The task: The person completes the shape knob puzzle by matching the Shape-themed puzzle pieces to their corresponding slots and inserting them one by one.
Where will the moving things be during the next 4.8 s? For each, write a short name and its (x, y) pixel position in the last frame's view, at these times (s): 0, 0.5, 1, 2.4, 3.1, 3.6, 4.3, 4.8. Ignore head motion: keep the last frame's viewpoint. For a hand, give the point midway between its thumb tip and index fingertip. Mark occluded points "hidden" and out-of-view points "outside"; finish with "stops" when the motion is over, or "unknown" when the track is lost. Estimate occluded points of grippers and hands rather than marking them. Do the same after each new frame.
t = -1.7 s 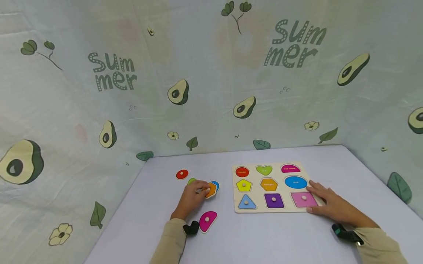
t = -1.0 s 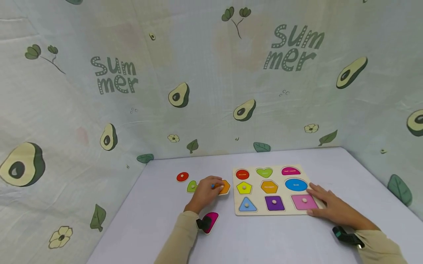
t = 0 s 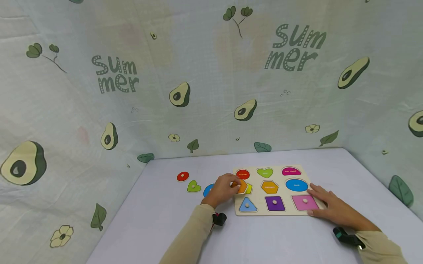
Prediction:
orange hexagon puzzle piece: (239, 186) (248, 187) (254, 185) (267, 187) stops
left hand: (243, 189) (251, 189) (258, 186) (271, 188) (273, 189) (274, 188) (274, 189) (269, 191)

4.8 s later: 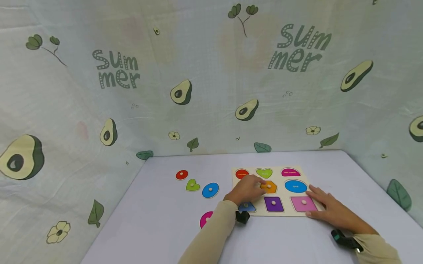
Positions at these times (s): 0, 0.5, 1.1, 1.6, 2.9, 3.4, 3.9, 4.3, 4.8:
blue oval puzzle piece: (210, 190) (210, 190) (210, 190) (210, 190) (210, 188) (213, 185) (214, 184) (216, 184) (217, 183)
left hand: (269, 191) (243, 187) (210, 182) (206, 187) (210, 191) (212, 186) (213, 184) (215, 185) (217, 184)

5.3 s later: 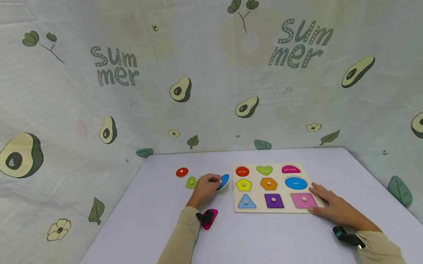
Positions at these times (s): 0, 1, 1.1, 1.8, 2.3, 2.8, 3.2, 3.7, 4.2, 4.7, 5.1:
blue oval puzzle piece: (222, 182) (244, 180) (249, 179) (271, 182) (280, 186) (287, 187) (289, 186) (291, 185) (294, 184) stops
left hand: (222, 183) (246, 181) (250, 181) (275, 185) (285, 188) (293, 190) (294, 189) (296, 187) (299, 186) stops

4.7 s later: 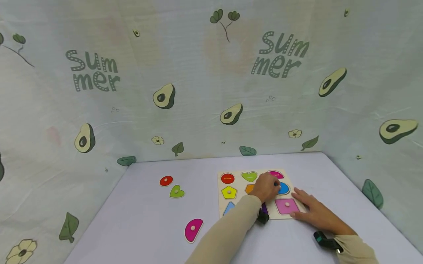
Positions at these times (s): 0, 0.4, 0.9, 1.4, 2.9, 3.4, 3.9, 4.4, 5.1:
left hand: (285, 189) (284, 189) (285, 193) (286, 193) (285, 192) (282, 192) (267, 195) (239, 194) (197, 180)

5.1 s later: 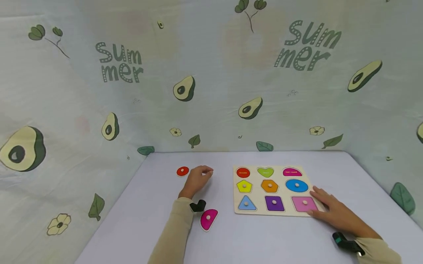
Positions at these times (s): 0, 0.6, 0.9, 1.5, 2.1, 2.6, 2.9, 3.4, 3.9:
left hand: (213, 174) (182, 171) (182, 172) (183, 176) (183, 176) (185, 175) (186, 174) (186, 172) (189, 170)

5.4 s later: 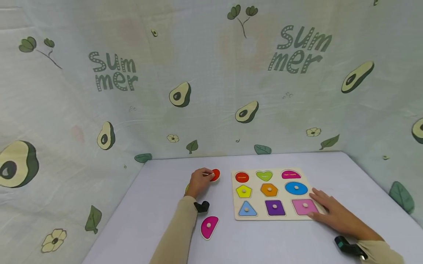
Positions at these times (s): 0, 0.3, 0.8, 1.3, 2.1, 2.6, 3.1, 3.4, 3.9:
red circle puzzle piece: (214, 175) (218, 176) (224, 177) (230, 176) (236, 175) (240, 176) stops
left hand: (214, 176) (218, 177) (224, 178) (231, 178) (237, 176) (241, 176) (243, 177) stops

